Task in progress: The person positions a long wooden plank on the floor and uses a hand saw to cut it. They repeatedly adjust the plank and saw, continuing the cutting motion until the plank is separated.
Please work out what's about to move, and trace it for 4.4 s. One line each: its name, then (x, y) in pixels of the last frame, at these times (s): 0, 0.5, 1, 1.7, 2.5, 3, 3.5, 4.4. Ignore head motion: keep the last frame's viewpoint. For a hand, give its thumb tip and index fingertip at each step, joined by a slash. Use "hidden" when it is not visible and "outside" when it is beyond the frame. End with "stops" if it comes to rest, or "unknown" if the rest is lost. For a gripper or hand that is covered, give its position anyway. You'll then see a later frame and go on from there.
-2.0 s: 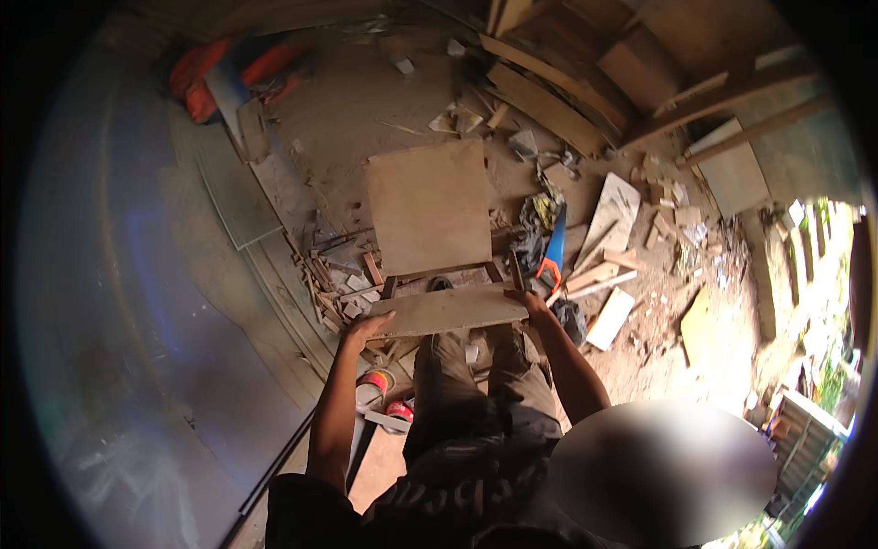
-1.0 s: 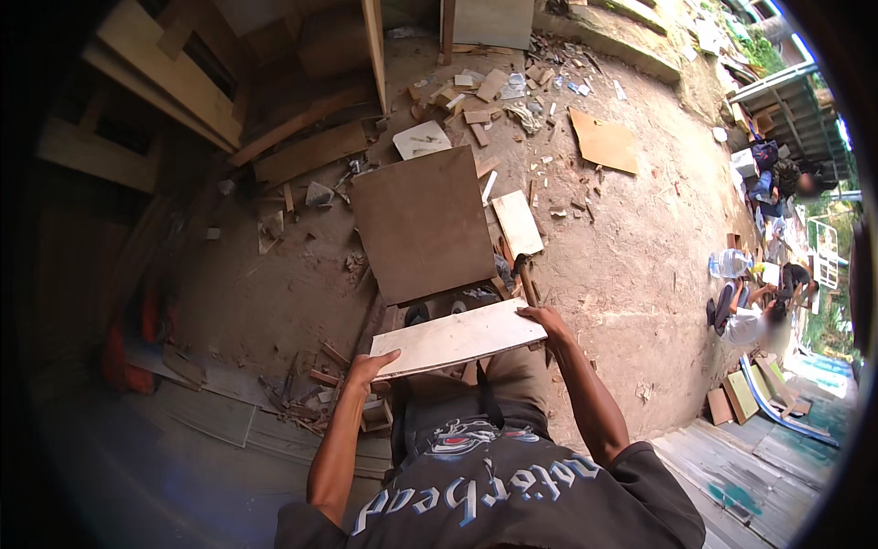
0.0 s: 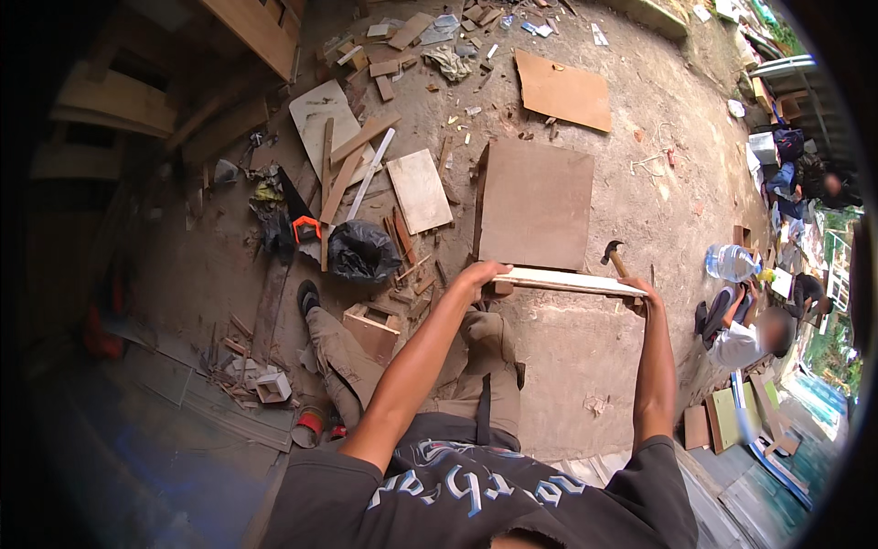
claw hammer with wooden handle: (620, 268) (630, 272) (288, 300) (302, 318) (265, 295) (255, 271) (327, 250) (336, 275)
filled black plastic bag: (362, 253) (362, 253) (362, 253) (361, 249) (290, 261) stops
left hand: (511, 264)/(510, 277) (421, 299)/(429, 303) (283, 311)/(291, 308) (293, 310)/(298, 308) (256, 295)/(266, 289) (245, 323)/(256, 321) (254, 302)/(261, 303) (314, 247)/(311, 244)
right hand: (620, 277)/(622, 286) (619, 303)/(624, 312) (288, 337)/(298, 325) (357, 272)/(371, 246) (269, 300)/(274, 313) (259, 283)/(269, 274) (326, 265)/(340, 266) (341, 244)/(345, 227)

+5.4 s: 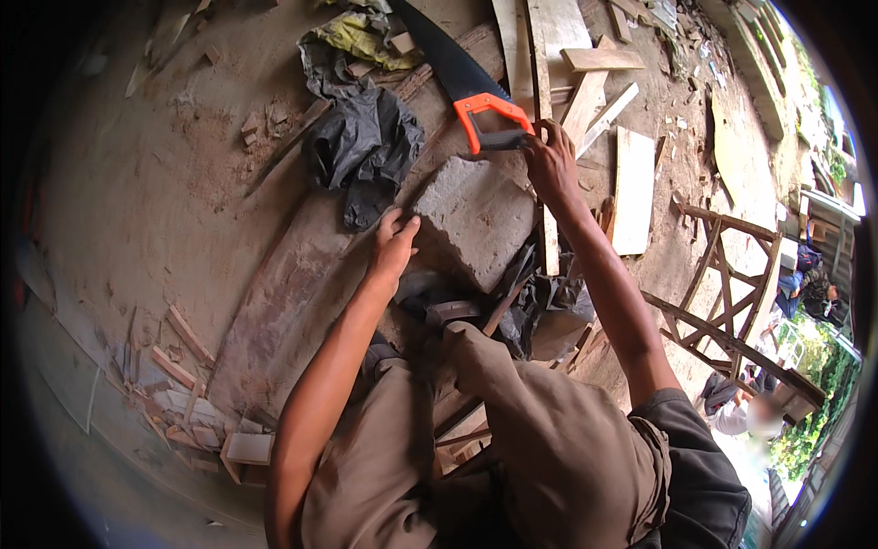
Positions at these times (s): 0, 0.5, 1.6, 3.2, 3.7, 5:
hand saw with orange handle: (464, 80) (444, 64) stops
long weathered wooden plank: (322, 240) (322, 240) (315, 248) (280, 221) (280, 208) (271, 243)
gray concrete block: (475, 220) (472, 222) (461, 211) (327, 235) (338, 215) (364, 205)
long thin wooden strip: (545, 130) (542, 103) stops
left hand: (418, 218)/(404, 211) (431, 225)/(428, 226) (285, 318)/(307, 316) (231, 307)/(255, 291) (228, 305)/(247, 287) (287, 327)/(265, 297)
right hand: (525, 150)/(524, 131) (479, 172)/(496, 173) (508, 162)/(508, 147) (350, 257)/(377, 192) (383, 231)/(403, 171) (364, 305)/(351, 281)

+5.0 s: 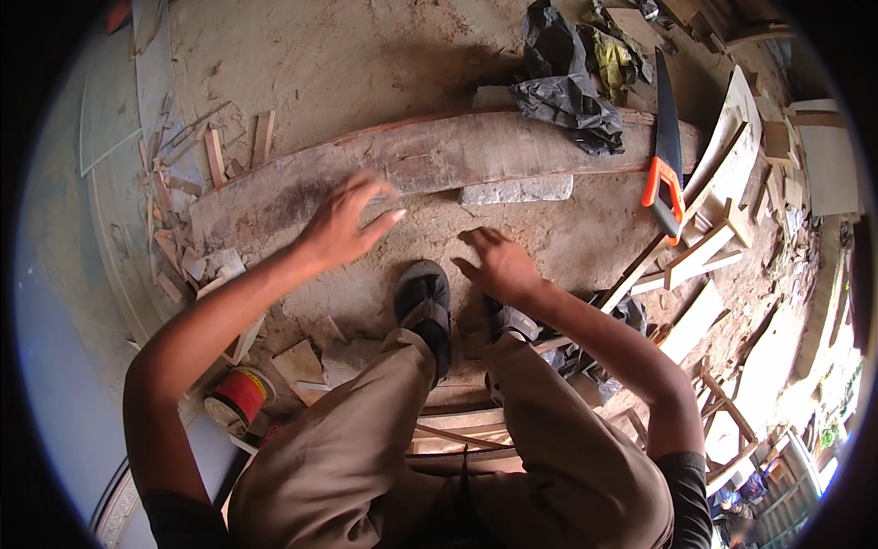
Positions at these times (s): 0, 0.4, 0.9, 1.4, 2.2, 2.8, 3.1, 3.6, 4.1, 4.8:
hand saw with orange handle: (667, 148) (667, 148) (667, 148) (673, 149) (489, 172) (413, 196) (367, 232) (373, 221) (407, 207) (439, 215)
long weathered wooden plank: (446, 151) (461, 148) (485, 151) (470, 155) (405, 159) (405, 159) (405, 159) (405, 159) (400, 159) (450, 169)
whitish stone slab: (351, 365) (351, 365) (351, 365) (351, 365) (351, 365) (351, 365) (357, 371) (321, 288) (293, 211) (293, 211)
left hand: (400, 228)/(395, 187) (392, 195)/(408, 124) (379, 205)/(411, 136) (396, 204)/(407, 137) (382, 282)/(384, 258) (361, 382)/(369, 332) (368, 382)/(378, 329) (324, 290)/(292, 270) (312, 236)/(253, 184) (337, 254)/(309, 192)
right hand: (460, 263)/(462, 236) (471, 227)/(462, 208) (486, 224)/(474, 204) (633, 197)/(675, 184) (489, 249)/(505, 249) (442, 265)/(463, 265) (410, 294)/(431, 291) (416, 290)/(433, 286) (437, 283)/(453, 281) (462, 296)/(473, 290)

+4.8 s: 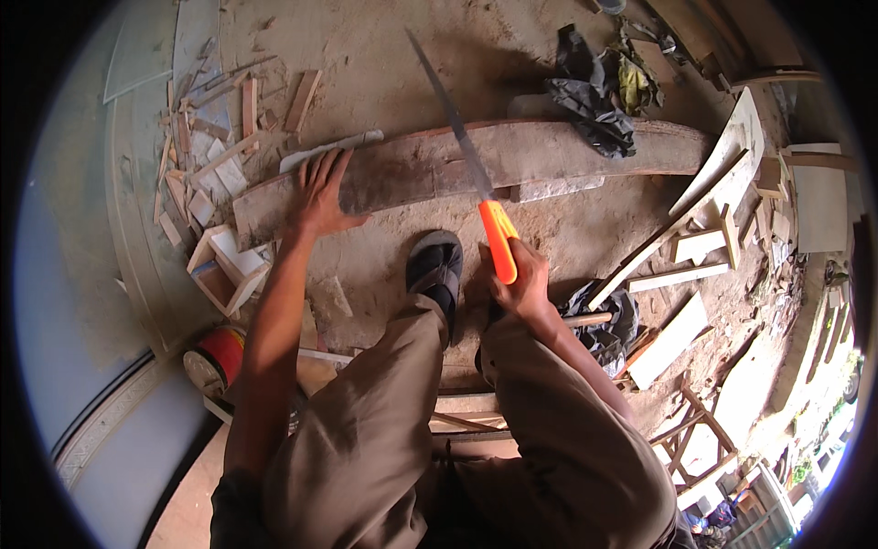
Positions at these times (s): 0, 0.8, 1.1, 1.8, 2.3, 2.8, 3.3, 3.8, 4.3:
hand saw with orange handle: (477, 178) (627, 243) (613, 235) stops
long weathered wooden plank: (473, 156) (502, 150) (491, 151) (531, 144) (531, 144) (531, 144) (548, 146) (550, 120) (517, 87)
crumpled black plastic bag: (590, 99) (590, 99) (590, 99) (673, 190) (615, 352) (616, 322) stops
left hand: (358, 215)/(346, 149) (366, 200)/(346, 143) (361, 200)/(341, 144) (496, 184)/(504, 143) (540, 261)/(557, 238) (474, 198)/(472, 115) (458, 195)/(461, 130) (417, 213)/(407, 147) (349, 209)/(323, 152)
right hand: (485, 257)/(496, 253) (554, 264)/(574, 267) (577, 155)/(625, 122) (695, 218)/(698, 205) (632, 358)/(633, 351) (591, 197)/(594, 201) (632, 138)/(621, 150) (606, 114)/(590, 116) (565, 86)/(548, 89)

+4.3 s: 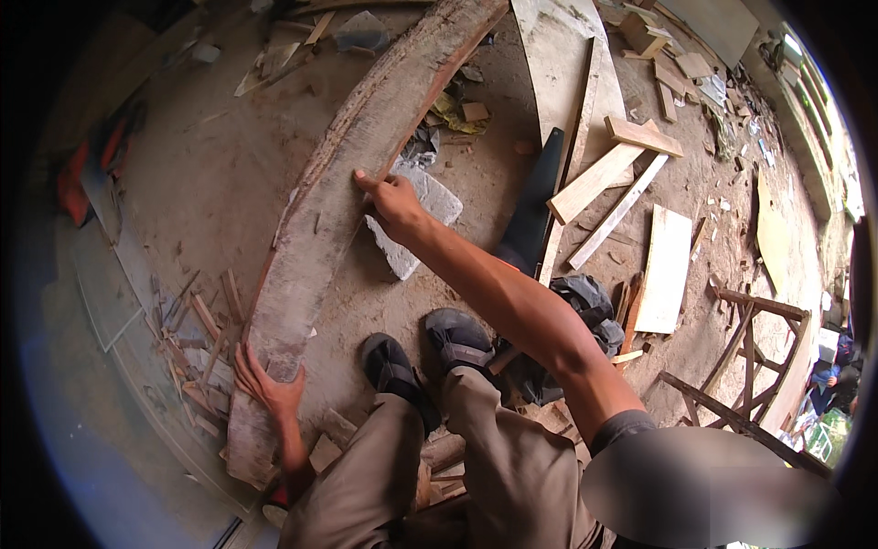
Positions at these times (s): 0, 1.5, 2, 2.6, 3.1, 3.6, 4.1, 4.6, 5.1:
hand saw with orange handle: (525, 226) (525, 226) (525, 226) (525, 226) (525, 226) (508, 239) (550, 288) (246, 305) (377, 368)
long weathered wooden plank: (333, 199) (355, 248) (355, 251) (345, 269) (380, 230) (407, 212) (348, 261) stops
left hand: (295, 363)/(246, 342) (317, 284)/(273, 264) (277, 300)/(259, 296) (301, 297)/(277, 291) (307, 297)/(292, 282) (311, 291)/(300, 279) (234, 314)/(221, 295) (255, 392)/(251, 370) (302, 336)/(298, 335)
right hand: (354, 171)/(354, 179) (455, 205)/(468, 182) (381, 275)/(344, 211) (424, 245)/(376, 193) (456, 275)/(463, 251) (469, 314)/(486, 291) (593, 373)/(582, 369) (271, 526)/(312, 501) (379, 421)/(407, 416)

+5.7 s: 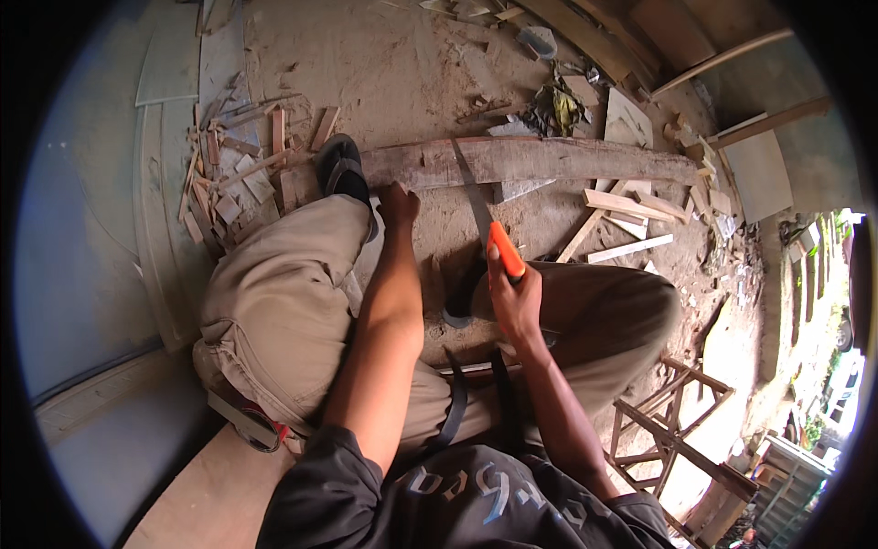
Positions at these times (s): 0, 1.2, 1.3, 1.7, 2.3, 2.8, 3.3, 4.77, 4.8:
hand saw with orange handle: (484, 217) (462, 210) (459, 186) (458, 207) (452, 145) (449, 147) (448, 174) (449, 191) (449, 170)
left hand: (414, 195)/(404, 191) (426, 141)/(422, 143) (426, 146)/(422, 150) (419, 145)/(414, 151) (435, 148)/(431, 154) (432, 141)/(429, 147) (427, 151)/(422, 154) stops
right hand: (493, 252)/(491, 273) (465, 254)/(467, 266) (464, 218)/(463, 222) (463, 245)/(463, 234) (452, 191)/(454, 189) (448, 179)/(448, 192) (448, 207)/(452, 207) (453, 231)/(451, 221) (449, 210)/(446, 203)

